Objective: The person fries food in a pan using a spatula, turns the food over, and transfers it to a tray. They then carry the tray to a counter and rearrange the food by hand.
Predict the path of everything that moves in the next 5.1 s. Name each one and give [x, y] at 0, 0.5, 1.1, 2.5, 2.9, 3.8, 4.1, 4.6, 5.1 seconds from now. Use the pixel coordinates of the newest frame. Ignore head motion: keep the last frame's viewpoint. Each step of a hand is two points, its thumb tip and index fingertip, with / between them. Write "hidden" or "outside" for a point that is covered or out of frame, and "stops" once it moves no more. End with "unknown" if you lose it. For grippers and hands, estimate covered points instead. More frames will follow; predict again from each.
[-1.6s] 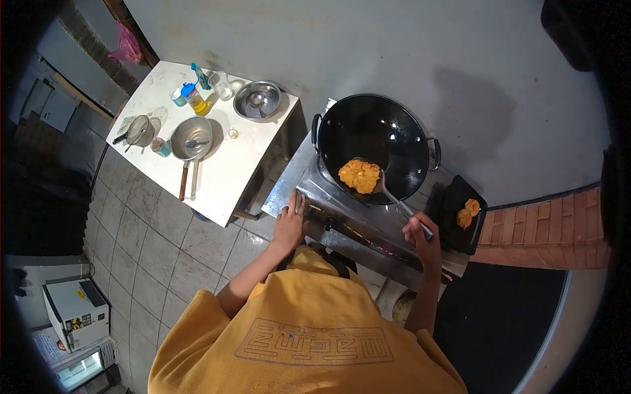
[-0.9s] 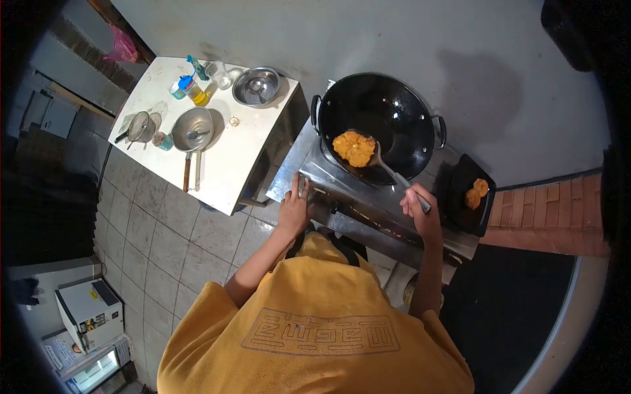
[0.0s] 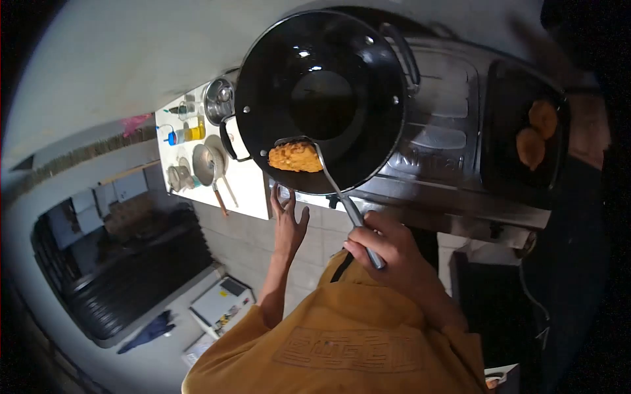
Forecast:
slotted metal spatula: [334, 187] [345, 183] [345, 165] [601, 232] [592, 225] [603, 208] [604, 210] hidden hidden
large lumpy fritter: [295, 158] [281, 171] [312, 149] [561, 162] [543, 161] [542, 159] [536, 158] stops
small round fritter: [530, 148] [530, 148] [530, 148] [530, 148] [529, 145] [520, 131] stops
left hand: [306, 210]/[293, 190] [307, 210]/[299, 200] [305, 207]/[289, 185] [524, 184]/[524, 149] [535, 170]/[535, 130] [526, 156]/[525, 114] [522, 152]/[526, 113] [524, 154]/[533, 117] [556, 149]/[563, 112]
right hand: [350, 248]/[357, 243] [359, 252]/[366, 243] [380, 169]/[377, 185] unknown

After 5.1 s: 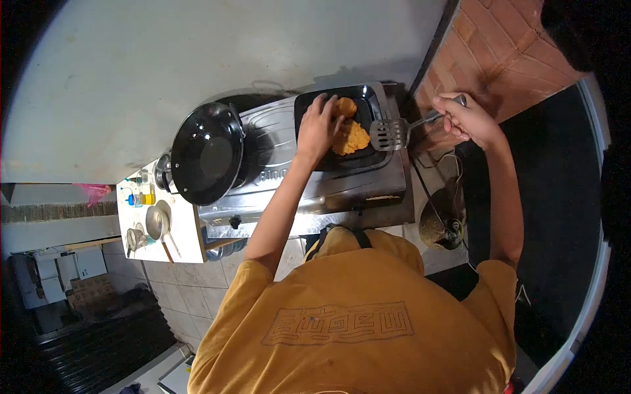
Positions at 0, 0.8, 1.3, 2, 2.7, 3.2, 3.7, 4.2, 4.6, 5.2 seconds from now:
slotted metal spatula: [415, 124] [426, 134] [427, 136] [417, 119] [335, 122] [119, 242] [140, 193] [154, 188] [149, 188] hidden
small round fritter: [345, 107] [350, 106] [312, 90] [329, 104] stops
left hand: [343, 118]/[335, 94] [355, 112]/[348, 92] [319, 100]/[312, 82] [334, 109]/[330, 91] [274, 221]/[272, 222] [223, 254]/[225, 256] [186, 288]/[188, 289] [192, 288]/[196, 290] [202, 255]/[204, 255] [295, 145]/[290, 135]
right hand: [436, 97]/[446, 114] [447, 112]/[455, 131] [454, 116]/[461, 135] [452, 108]/[454, 126] [410, 133]/[405, 151] [165, 221]/[169, 228] [150, 187]/[153, 187] [165, 189]/[173, 178] [233, 251]/[235, 253] [392, 142]/[396, 141]

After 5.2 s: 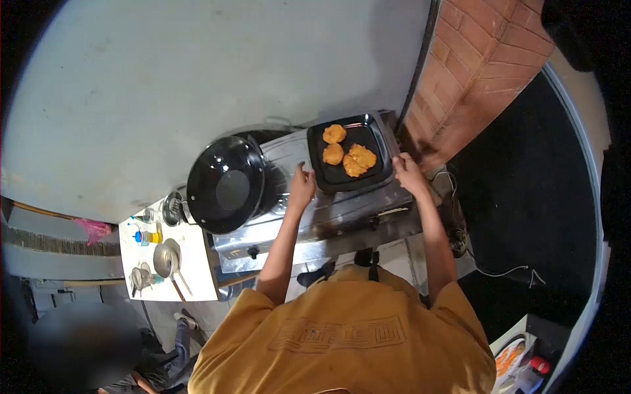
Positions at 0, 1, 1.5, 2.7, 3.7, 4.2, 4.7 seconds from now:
large lumpy fritter: [359, 161] [412, 205] [440, 319] hidden [490, 382] [524, 380] [529, 371]
small round fritter: [334, 134] [395, 159] [458, 288] outside [518, 375] [543, 364] [547, 360]
small round fritter: [333, 154] [386, 186] [438, 303] outside [504, 370] [535, 368] [537, 360]
black square tray: [349, 153] [403, 190] [443, 307] outside [500, 375] [530, 373] [534, 364]
left hand: [312, 171]/[304, 163] [352, 194]/[350, 186] [413, 293]/[416, 288] outside [501, 363]/[504, 358] [534, 364]/[536, 359] [537, 356]/[539, 352]
right hand: [396, 158]/[398, 158] [441, 222]/[442, 213] [446, 343]/[445, 340] outside [508, 381]/[519, 373] [540, 365]/[549, 355] [545, 361]/[549, 355]

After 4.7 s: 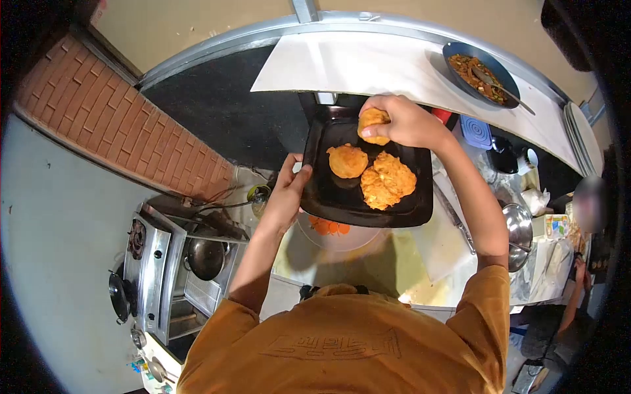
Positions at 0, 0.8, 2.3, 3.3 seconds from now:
large lumpy fritter: [387, 181] [384, 169] [388, 69] [396, 61]
small round fritter: [375, 126] [379, 99] [381, 41] [390, 37]
small round fritter: [347, 161] [340, 147] [350, 54] [361, 48]
black square tray: [368, 167] [361, 158] [369, 60] [379, 54]
left hand: [310, 168]/[311, 159] [299, 152]/[302, 147] [315, 57]/[315, 59] [352, 269]/[357, 249]
right hand: [365, 135]/[366, 119] [367, 104]/[371, 93] [421, 78]/[423, 83] [356, 235]/[333, 227]

